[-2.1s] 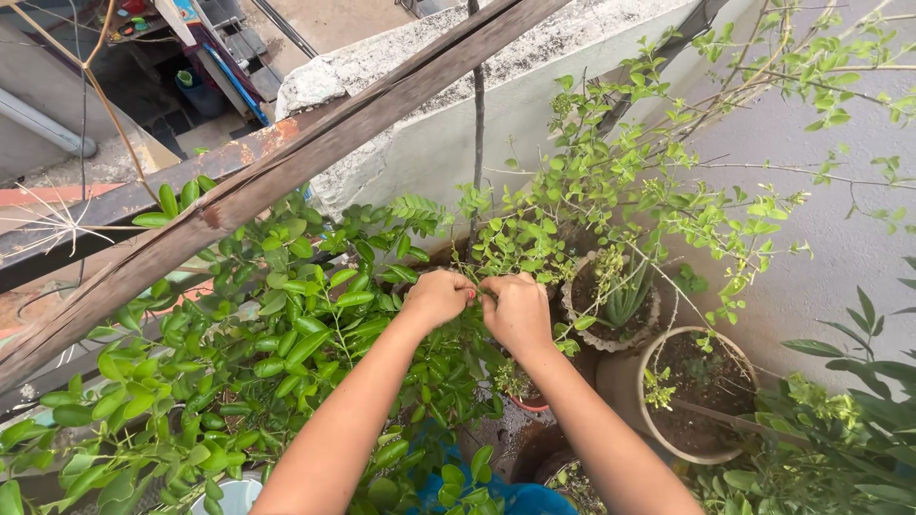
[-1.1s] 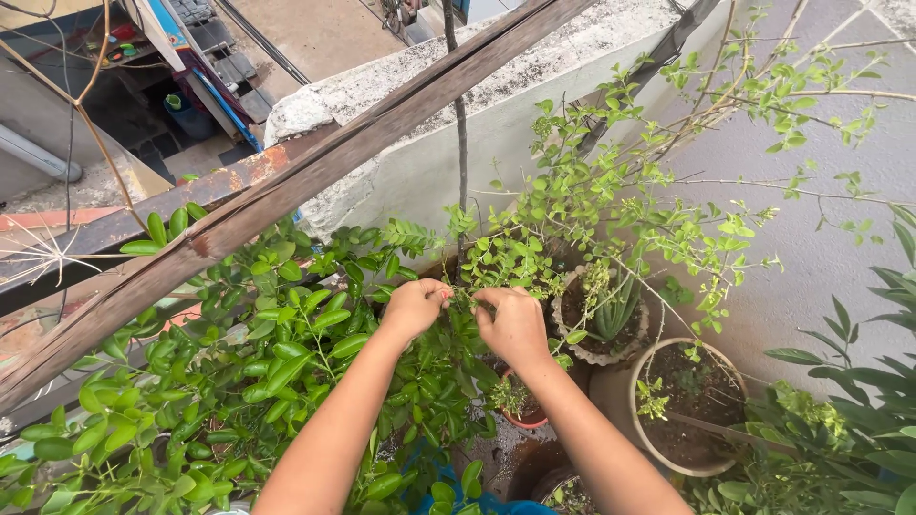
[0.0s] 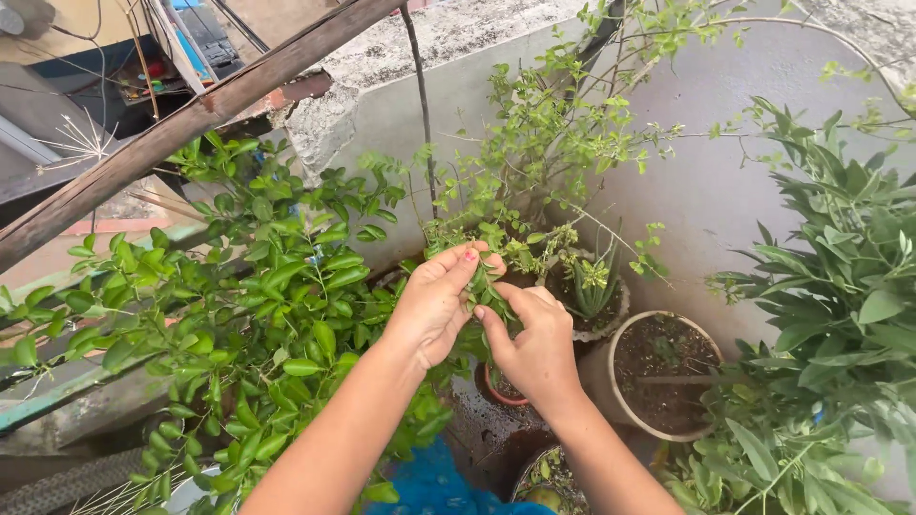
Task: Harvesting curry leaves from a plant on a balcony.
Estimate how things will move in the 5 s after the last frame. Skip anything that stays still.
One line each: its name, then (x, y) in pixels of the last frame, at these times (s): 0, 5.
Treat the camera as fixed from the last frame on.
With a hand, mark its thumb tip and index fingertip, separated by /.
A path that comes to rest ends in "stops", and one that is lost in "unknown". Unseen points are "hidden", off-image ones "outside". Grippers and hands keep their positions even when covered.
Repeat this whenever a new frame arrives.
left hand: (472, 255)/(487, 252) (571, 285)/(588, 256)
right hand: (481, 313)/(493, 289) (560, 433)/(565, 416)

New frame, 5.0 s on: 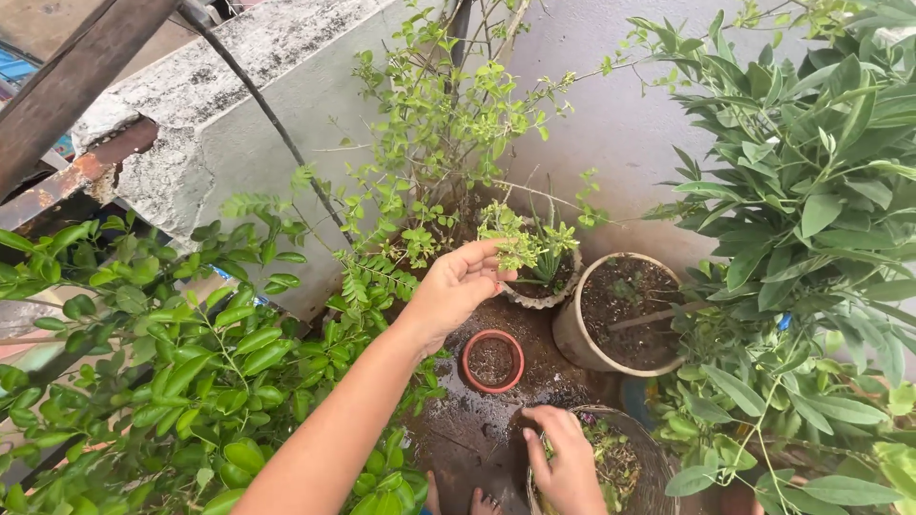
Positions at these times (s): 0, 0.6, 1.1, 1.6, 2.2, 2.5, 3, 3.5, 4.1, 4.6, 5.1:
small light-green sprig with buds: (515, 249) (550, 246) (550, 234) (544, 232) (549, 235) (553, 241) (491, 248) (425, 194) (366, 145) (358, 156) (360, 156)
left hand: (497, 284)/(510, 244) (500, 257)/(530, 253) (498, 243)/(531, 244) (495, 237)/(527, 238) (501, 236)/(534, 239) (508, 233)/(540, 241) (478, 223)/(485, 229) (394, 137)/(382, 142) (375, 147)/(379, 150) (368, 161)/(368, 157) (361, 158)/(362, 156)
right hand: (532, 438)/(533, 419) (519, 265)/(540, 256) (541, 248)/(552, 240) (541, 249)/(548, 241) (542, 261)/(562, 242) (551, 271)/(571, 249) (582, 266)/(575, 250) (512, 272)/(504, 266) (393, 145)/(387, 139) (375, 155)/(367, 147) (383, 161)/(381, 158)

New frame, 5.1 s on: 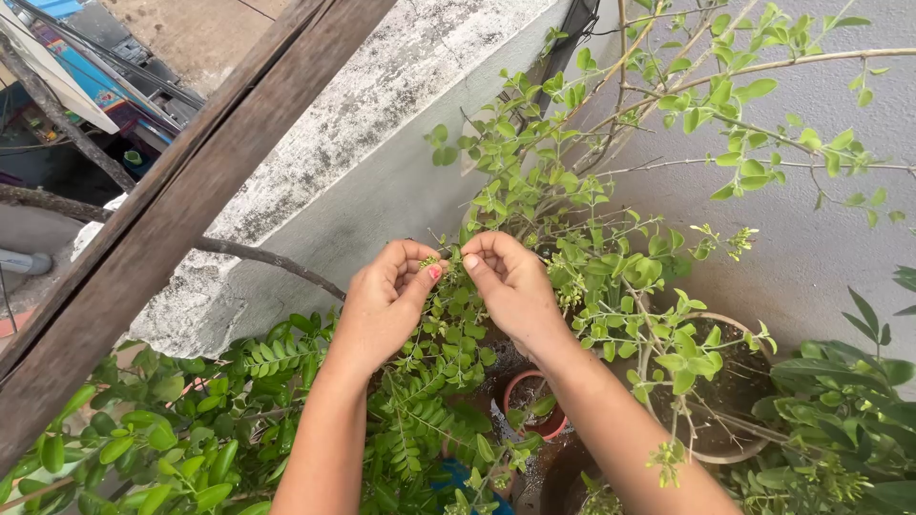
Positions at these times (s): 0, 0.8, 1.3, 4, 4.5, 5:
left hand: (435, 270)/(436, 262) (433, 265)/(435, 257) (441, 272)/(442, 264) (495, 317)/(490, 294) (591, 125)/(561, 86) (705, 428)/(697, 349)
right hand: (464, 261)/(461, 255) (473, 323)/(461, 302) (459, 292)/(453, 295) unknown

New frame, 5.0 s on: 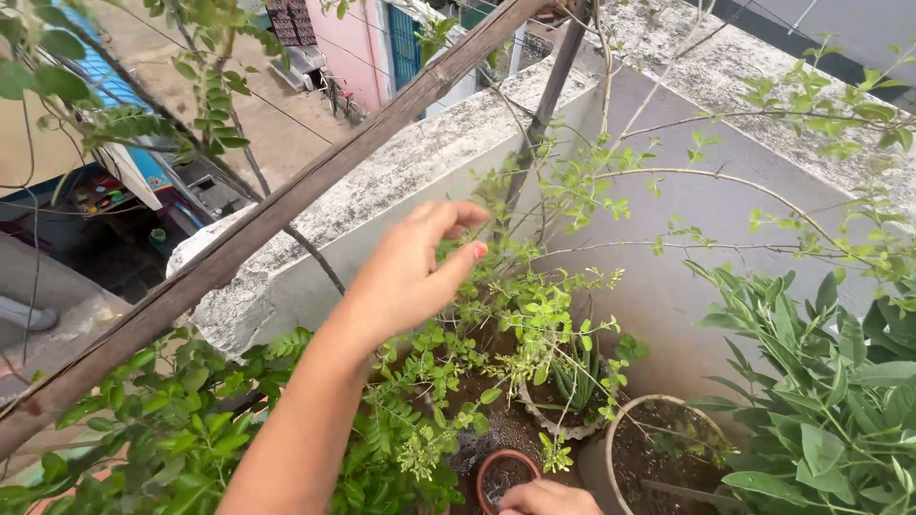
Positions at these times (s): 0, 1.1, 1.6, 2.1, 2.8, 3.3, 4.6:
left hand: (475, 244)/(475, 213) outside outside outside (33, 163)/(23, 129) (108, 159)/(109, 135) outside/(30, 234)
right hand: (502, 510)/(505, 496) (118, 95)/(74, 49) outside outside (41, 123)/outside (89, 128)/(32, 82) outside

